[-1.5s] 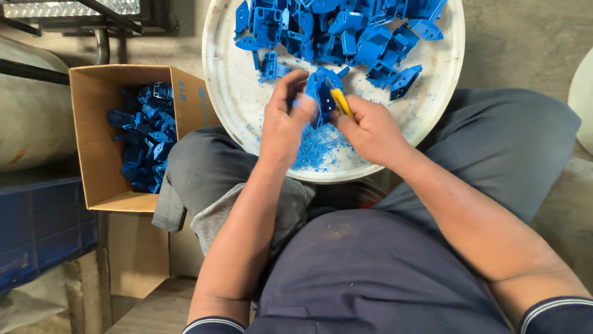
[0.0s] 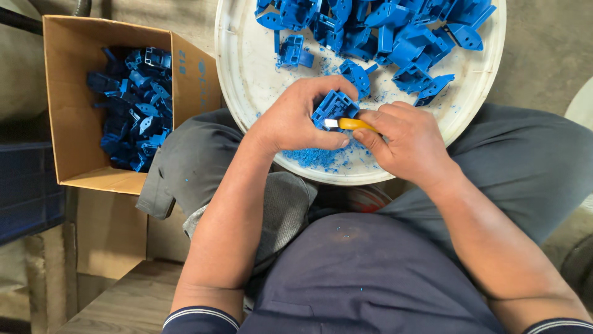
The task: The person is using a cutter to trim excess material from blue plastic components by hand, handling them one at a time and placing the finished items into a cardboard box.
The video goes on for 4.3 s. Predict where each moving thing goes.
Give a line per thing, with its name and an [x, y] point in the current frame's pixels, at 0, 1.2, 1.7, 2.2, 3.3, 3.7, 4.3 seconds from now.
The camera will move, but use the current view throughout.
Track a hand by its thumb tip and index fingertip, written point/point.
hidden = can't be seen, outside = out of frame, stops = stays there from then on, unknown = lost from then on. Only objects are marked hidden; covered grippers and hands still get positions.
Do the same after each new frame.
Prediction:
yellow utility cutter: [354, 124] [353, 116] [356, 106] [367, 115] stops
left hand: [342, 144]/[352, 103] [360, 134]/[352, 97] [371, 119]/[352, 89] [372, 133]/[357, 89] [363, 136]/[355, 92] [365, 135]/[357, 91] [364, 127]/[352, 91]
right hand: [355, 136]/[361, 120] [359, 129]/[360, 114] [368, 123]/[362, 101] [369, 124]/[367, 109] [365, 126]/[365, 113] [364, 126]/[364, 113] [362, 125]/[360, 110]

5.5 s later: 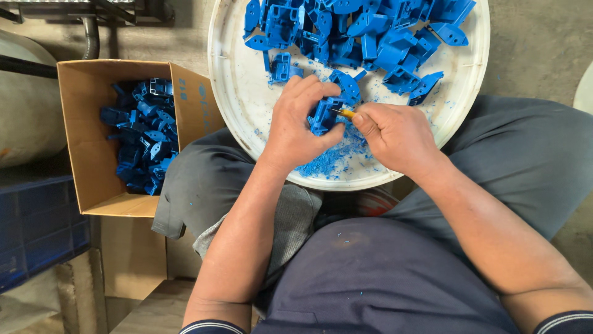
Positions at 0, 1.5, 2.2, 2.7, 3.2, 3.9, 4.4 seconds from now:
yellow utility cutter: [348, 113] [344, 105] [342, 105] [346, 105] [345, 109] [357, 88] [356, 99]
blue plastic component: [325, 115] [332, 109] [327, 103] [326, 103] [320, 107] [332, 109] [325, 99]
left hand: [338, 126]/[336, 94] [361, 121]/[335, 88] [356, 115]/[337, 87] [359, 117]/[337, 88] [355, 121]/[333, 86] [355, 134]/[342, 90] [357, 125]/[337, 82]
right hand: [353, 117]/[359, 121] [362, 113]/[355, 113] [354, 115]/[347, 113] [358, 117]/[352, 101] [359, 119]/[347, 101] [347, 109]/[350, 90] [359, 104]/[359, 97]

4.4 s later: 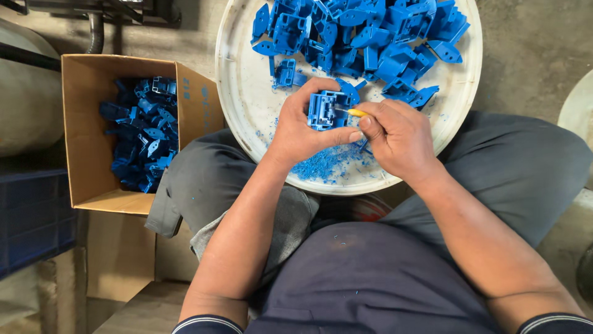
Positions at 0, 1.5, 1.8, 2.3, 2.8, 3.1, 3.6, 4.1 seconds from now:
yellow utility cutter: [358, 112] [347, 119] [345, 127] [351, 124] [355, 128] stops
left hand: [358, 137]/[340, 95] [358, 133]/[341, 100] [351, 141]/[345, 105] [347, 140]/[343, 100] [349, 149]/[347, 108] stops
right hand: [360, 117]/[360, 110] [363, 128]/[355, 123] [355, 129]/[358, 135] [354, 129]/[356, 125] [353, 137]/[357, 119] [351, 138]/[356, 121] stops

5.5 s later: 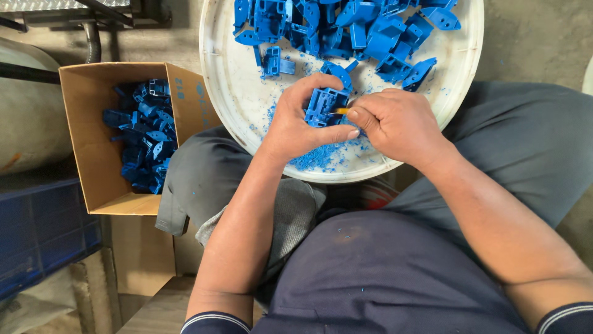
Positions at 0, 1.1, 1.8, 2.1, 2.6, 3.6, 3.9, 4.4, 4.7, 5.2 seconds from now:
yellow utility cutter: [344, 111] [413, 76] [385, 55] [390, 50] [362, 75] [350, 75] [341, 97] [355, 81] [355, 88] [355, 93]
blue plastic component: [325, 108] [334, 84] [350, 78] [348, 80] [316, 74] [316, 80] [305, 76] [312, 82] [323, 101] [325, 106]
left hand: [355, 134]/[341, 92] [360, 107]/[334, 57] [361, 105]/[350, 76] [357, 101]/[334, 59] [339, 95]/[317, 53] [318, 99]/[308, 58] [313, 94]/[295, 55] [296, 63]/[311, 63] [316, 62]/[323, 71] [324, 65]/[332, 81]
right hand: [348, 114]/[357, 116] [389, 90]/[393, 70] [367, 65]/[366, 58] [372, 60]/[367, 59] [367, 64]/[350, 69] [351, 77]/[350, 72] [344, 102]/[344, 94] [344, 92]/[344, 74] [322, 111]/[349, 90] [323, 112]/[358, 97]

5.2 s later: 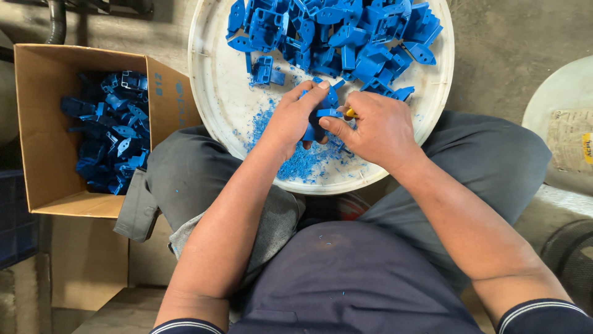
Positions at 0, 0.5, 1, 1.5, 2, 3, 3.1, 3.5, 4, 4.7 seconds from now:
yellow utility cutter: [350, 112] [349, 115] [356, 109] [347, 106] [344, 114] [363, 88] [357, 85] [347, 71] [345, 99] [357, 96]
blue plastic component: [320, 122] [320, 122] [323, 119] [312, 116] [312, 119] [185, 88] [113, 85] hidden hidden hidden
blue plastic component: [329, 96] [329, 96] [329, 96] [329, 96] [329, 96] [329, 96] [329, 96] [329, 96] [313, 83] [317, 85]
left hand: [325, 83]/[328, 99] [326, 82]/[327, 100] [322, 77]/[330, 96] [303, 72]/[306, 73] [304, 66]/[306, 77] [167, 56]/[146, 63] [74, 46]/[49, 61] [214, 9]/[191, 0] [315, 84]/[311, 61] [313, 82]/[316, 64]
right hand: [321, 126]/[352, 117] [320, 125]/[349, 121] [330, 124]/[339, 106] [323, 127]/[337, 108] [315, 138]/[342, 117] [350, 94]/[355, 77] [341, 95]/[350, 70] [331, 79]/[344, 66] [327, 103]/[332, 86] [336, 99]/[344, 97]

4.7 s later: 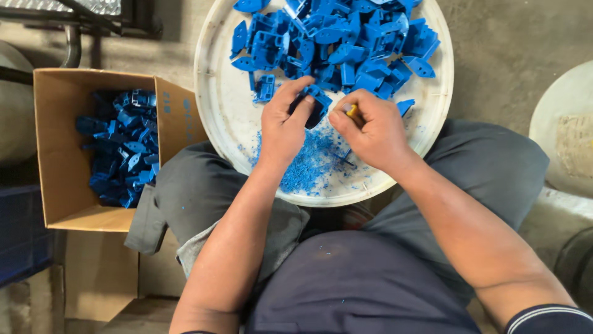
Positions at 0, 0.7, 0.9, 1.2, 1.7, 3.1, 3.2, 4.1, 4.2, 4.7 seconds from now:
yellow utility cutter: [353, 111] [350, 106] [353, 105] [350, 108] [339, 119] [329, 127] [329, 128] [326, 129] [327, 129] [325, 139]
blue plastic component: [312, 104] [318, 111] [322, 109] [319, 108] [308, 118] [312, 136] stops
left hand: [310, 99]/[313, 82] [315, 96]/[319, 87] [318, 99]/[320, 91] [327, 99]/[324, 92] [294, 80]/[305, 102] [316, 90]/[309, 98] stops
right hand: [333, 115]/[341, 112] [331, 112]/[336, 101] [335, 109]/[340, 100] [333, 112]/[337, 104] [324, 131]/[330, 117] [302, 163]/[328, 127] [303, 165]/[329, 129] [301, 161]/[327, 129] [301, 163]/[329, 131] [300, 157]/[330, 143]

